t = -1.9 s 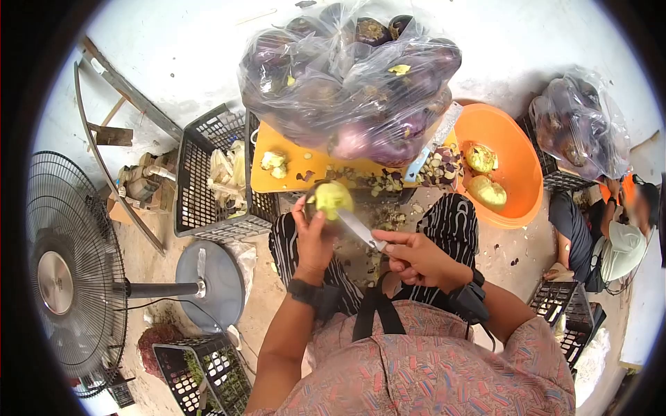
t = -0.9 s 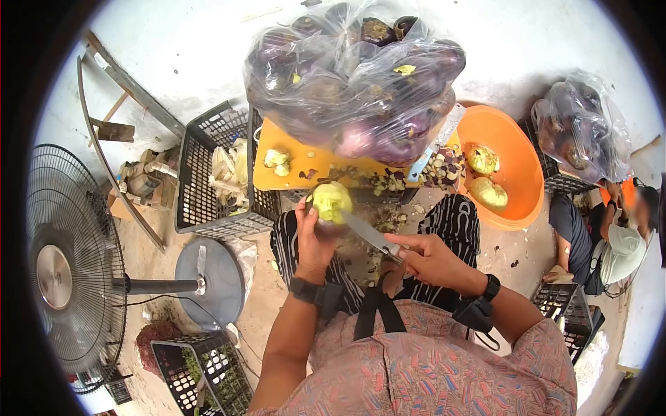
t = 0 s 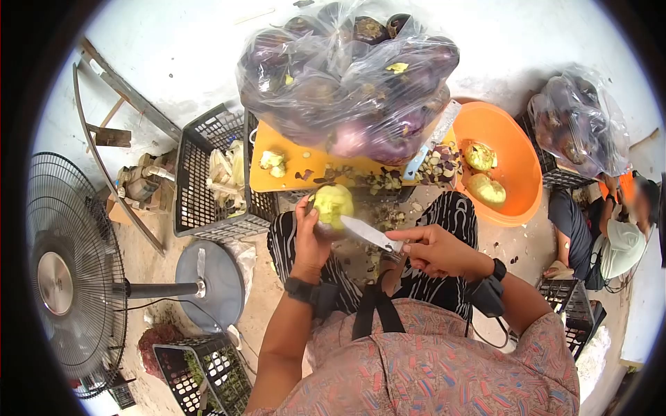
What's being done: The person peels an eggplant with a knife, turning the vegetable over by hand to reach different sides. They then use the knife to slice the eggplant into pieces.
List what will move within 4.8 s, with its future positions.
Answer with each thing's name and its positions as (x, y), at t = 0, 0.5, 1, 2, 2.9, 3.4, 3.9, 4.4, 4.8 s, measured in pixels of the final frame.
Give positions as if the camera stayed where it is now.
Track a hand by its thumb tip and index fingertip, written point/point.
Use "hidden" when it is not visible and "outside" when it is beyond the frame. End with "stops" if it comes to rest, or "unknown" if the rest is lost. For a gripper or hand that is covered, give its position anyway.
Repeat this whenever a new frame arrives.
left hand: (313, 210)/(313, 194) (312, 209)/(309, 196) (307, 210)/(309, 193) (317, 207)/(313, 191) (325, 211)/(312, 198) (333, 215)/(311, 196) (340, 219)/(310, 195) (338, 216)/(310, 197) (320, 214)/(308, 194)
right hand: (406, 248)/(387, 233) (397, 251)/(381, 234) (394, 250)/(376, 240) (391, 248)/(379, 232) (396, 243)/(382, 223) (387, 247)/(376, 231) (395, 242)/(379, 231) (396, 240)/(380, 232) (402, 247)/(386, 234)

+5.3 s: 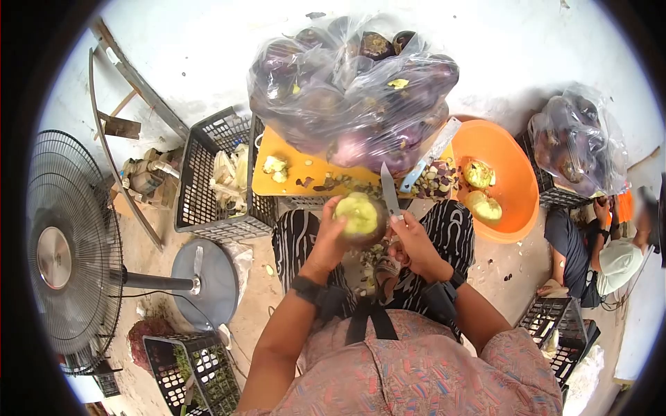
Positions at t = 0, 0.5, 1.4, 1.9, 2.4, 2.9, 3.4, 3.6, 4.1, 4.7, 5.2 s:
partly peeled eggplant: (359, 219) (390, 217) (388, 225) (386, 222) (388, 219) (377, 226) (330, 188) (332, 190) (344, 187) (350, 191) (347, 193)
steel-bladed paring knife: (390, 196) (421, 194) (412, 194) (411, 193) (418, 195) (402, 193) (362, 189) (355, 191) (360, 187) (368, 187) (363, 194)
left hand: (346, 218)/(346, 197) (396, 234)/(374, 196) (384, 229)/(383, 215) (367, 215)/(363, 210) (358, 210)/(357, 209) (374, 222)/(371, 202) (327, 188)/(317, 166) (328, 191)/(319, 171) (335, 190)/(330, 169) (343, 195)/(333, 171) (344, 199)/(334, 172)
right hand: (390, 220)/(389, 219) (408, 221)/(409, 216) (394, 229)/(403, 215) (394, 228)/(401, 214) (401, 221)/(406, 213) (393, 229)/(399, 203) (390, 208)/(388, 184) (377, 208)/(377, 189) (383, 201)/(383, 184) (385, 197)/(394, 190) (381, 202)/(400, 202)

